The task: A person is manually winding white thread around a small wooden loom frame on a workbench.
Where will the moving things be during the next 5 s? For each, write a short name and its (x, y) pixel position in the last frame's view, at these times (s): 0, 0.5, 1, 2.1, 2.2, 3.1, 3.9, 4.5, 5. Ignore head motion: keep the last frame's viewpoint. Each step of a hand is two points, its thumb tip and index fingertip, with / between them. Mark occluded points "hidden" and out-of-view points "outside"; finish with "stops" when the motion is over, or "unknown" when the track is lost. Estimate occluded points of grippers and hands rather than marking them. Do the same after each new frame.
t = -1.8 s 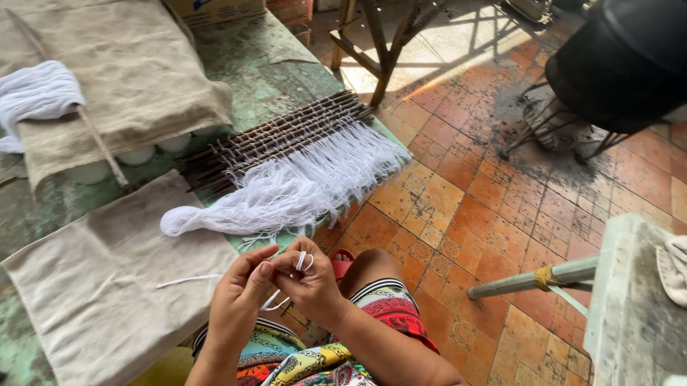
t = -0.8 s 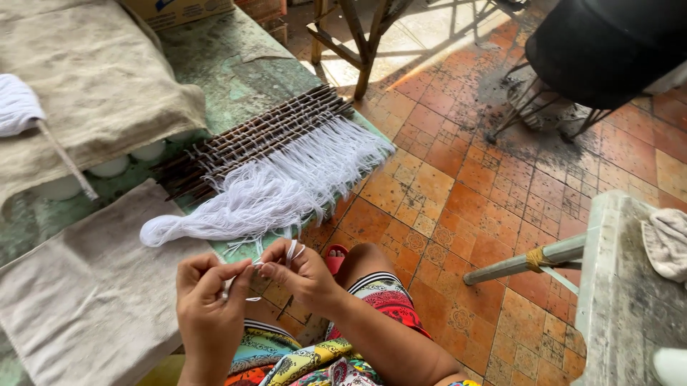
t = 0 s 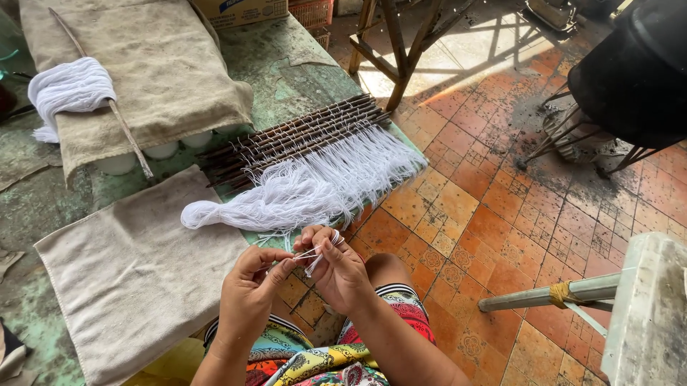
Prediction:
small bunch of looped white threads: (324, 251) (301, 290) (330, 256) (264, 231) (255, 223) (250, 228) (242, 229) (255, 228) (267, 262)
white thread strand: hidden hidden hidden hidden hidden hidden hidden outside (157, 291)
left hand: (292, 263)/(293, 260) (290, 261)/(290, 261) (291, 279)/(291, 283) (177, 234)/(182, 228) (180, 228)/(183, 222) (192, 223)/(189, 224) (195, 221)/(192, 222) outside (231, 276)/(229, 279)
right hand: (325, 242)/(318, 247) (280, 335)/(276, 315) (361, 236)/(330, 215) (231, 247)/(240, 206) (223, 238)/(231, 199) (222, 245)/(227, 205) (216, 252)/(220, 204) (231, 235)/(230, 207) (232, 281)/(228, 268)

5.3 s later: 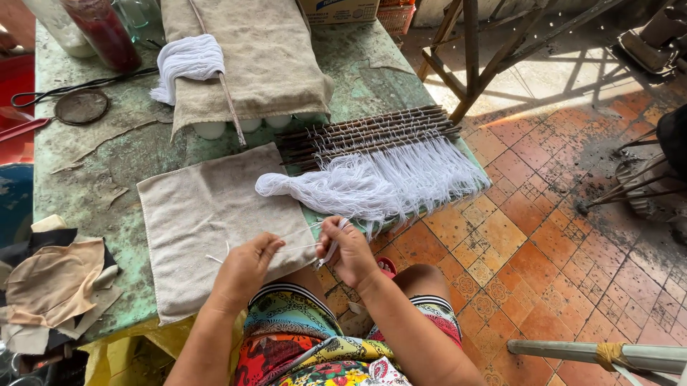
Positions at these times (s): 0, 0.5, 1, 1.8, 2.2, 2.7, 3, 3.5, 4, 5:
small bunch of looped white threads: (333, 243) (357, 241) (352, 242) (403, 218) (357, 246) (370, 237) (332, 253) (314, 273) (293, 301) (278, 325)
white thread strand: (281, 240) (271, 237) (271, 238) (287, 226) (273, 240) (319, 244) (302, 244) (279, 265) stops
left hand: (276, 239)/(281, 246) (192, 246)/(191, 246) (221, 243)/(215, 245) (215, 247)/(210, 244) (325, 240)/(332, 222) (308, 241)/(311, 239) (315, 246)/(321, 243) (279, 255)/(280, 249) (280, 255)/(280, 251) (278, 258)/(276, 255)
right hand: (325, 222)/(325, 226) (356, 217)/(355, 220) (350, 218)/(349, 218) (375, 210)/(384, 197) (324, 246)/(324, 228) (335, 237)/(339, 220) (306, 263)/(304, 273) (293, 295)/(283, 283) (279, 328)/(273, 323) (273, 352)/(268, 347)

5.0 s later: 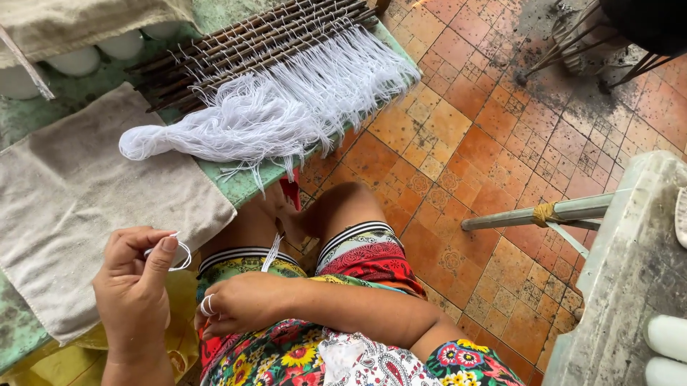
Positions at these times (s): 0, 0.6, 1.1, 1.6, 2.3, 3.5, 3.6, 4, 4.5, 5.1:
small bunch of looped white threads: (207, 306) (206, 318) (209, 314) (232, 252) (257, 228) (258, 231) (265, 229) (254, 253) (239, 258) (236, 258)
white thread strand: (179, 251) (181, 259) (178, 257) (184, 250) (208, 241) (222, 253) (225, 251) (209, 272) (201, 283) (202, 285)
left hand: (172, 240)/(167, 237) (177, 251)/(172, 248) (177, 253)/(173, 252) (193, 248)/(192, 245) (206, 243)/(204, 235) (218, 258)/(218, 254) (219, 257)/(220, 251) (204, 270)/(205, 257) (201, 275)/(202, 267) (205, 269)/(207, 262)
right hand: (205, 337)/(203, 329) (207, 350)/(200, 340) (211, 343)/(207, 337) (204, 274)/(197, 274) (228, 239)/(226, 235) (237, 242)/(233, 250) (243, 239)/(241, 249) (223, 281)/(217, 280) (208, 290)/(206, 285) (207, 292)/(208, 287)

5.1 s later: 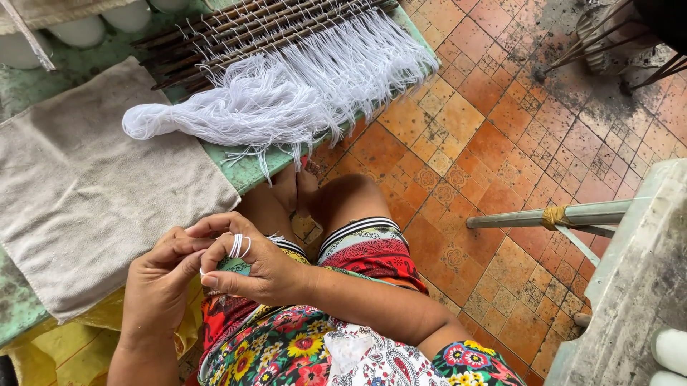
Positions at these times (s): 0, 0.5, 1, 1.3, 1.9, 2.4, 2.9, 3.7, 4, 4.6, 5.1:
small bunch of looped white threads: (238, 247) (235, 246) (231, 247) (230, 249) (226, 250) (226, 250) (225, 252) (235, 248) (246, 222) (221, 130) (200, 145)
white thread strand: (202, 271) (199, 273) (194, 270) (194, 272) (191, 275) (192, 275) (190, 277) (205, 242) hidden hidden hidden
left hand: (206, 255)/(209, 247) (205, 255)/(207, 246) (198, 259)/(200, 248) (198, 259)/(202, 247) (198, 260)/(198, 247) (199, 259)/(200, 246) (195, 259)/(197, 247) (207, 237)/(213, 232) (245, 240)/(245, 245) (127, 150)/(131, 152) (136, 141)/(134, 146)
right hand: (207, 280)/(208, 274) (205, 279)/(206, 275) (201, 281)/(200, 275) (201, 283)/(202, 278) (197, 283)/(198, 278) (198, 283)/(199, 280) (195, 287)/(197, 280) (230, 276)/(234, 272) (196, 262)/(186, 185) (181, 146)/(171, 115) (180, 164)/(161, 139)

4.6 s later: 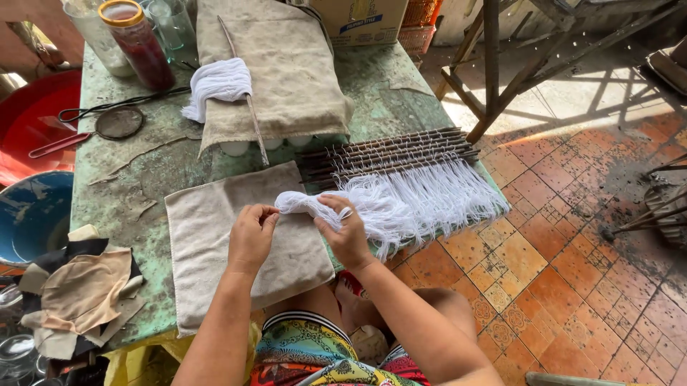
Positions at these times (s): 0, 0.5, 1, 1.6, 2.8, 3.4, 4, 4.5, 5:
small bunch of looped white threads: (345, 214) (319, 222) (334, 223) (328, 265) (355, 268) (355, 271) (343, 269) (383, 257) (356, 265)
white thread strand: hidden hidden (107, 250) (254, 246) (281, 265) (290, 263) (271, 270) (285, 249) (255, 275)
left hand: (276, 213)/(276, 215) (279, 209)/(276, 212) (63, 239)/(62, 243) (294, 259)/(294, 261) (209, 256)/(208, 269) (262, 279)/(257, 280) (222, 273)/(216, 276) (212, 269)/(208, 267) (299, 263)/(307, 246)
right hand: (315, 219)/(318, 198) (301, 231)/(297, 211) (314, 220)/(311, 215) (297, 263)/(297, 257) (358, 246)/(359, 245) (364, 243)/(363, 241) (339, 250)/(340, 244) (377, 232)/(385, 229) (319, 268)/(326, 249)

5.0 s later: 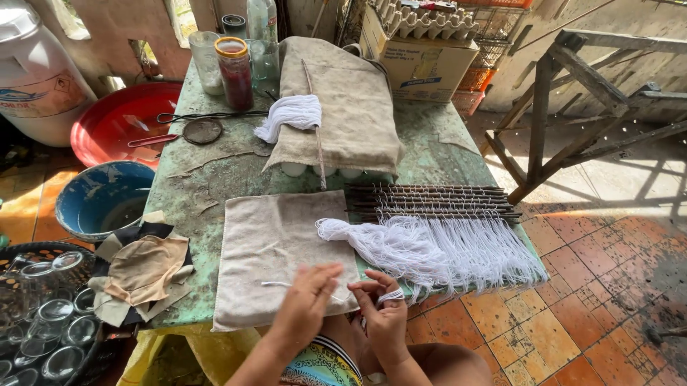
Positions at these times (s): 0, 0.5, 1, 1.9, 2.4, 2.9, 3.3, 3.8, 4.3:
small bunch of looped white threads: (391, 297) (402, 300) (373, 306) (379, 299) (376, 309) (371, 303) (374, 305) (413, 255) (367, 250)
white thread strand: (295, 285) (306, 304) (337, 295) (354, 298) (363, 293) (368, 292) hidden hidden hidden
left hand: (338, 283)/(347, 269) (363, 288)/(363, 290) (366, 291)/(363, 291) (358, 297)/(357, 291) (361, 291)/(356, 295) (360, 294)/(359, 291) (370, 295)/(367, 292) (309, 223)/(313, 231) (166, 198)/(165, 205)
right hand: (355, 292)/(365, 275) (369, 290)/(377, 275) (365, 292)/(362, 294) (367, 289)/(368, 293) (371, 295)/(362, 290) (389, 281)/(380, 287) (389, 304)/(383, 297) (383, 248)/(410, 220) (352, 244)/(363, 218)

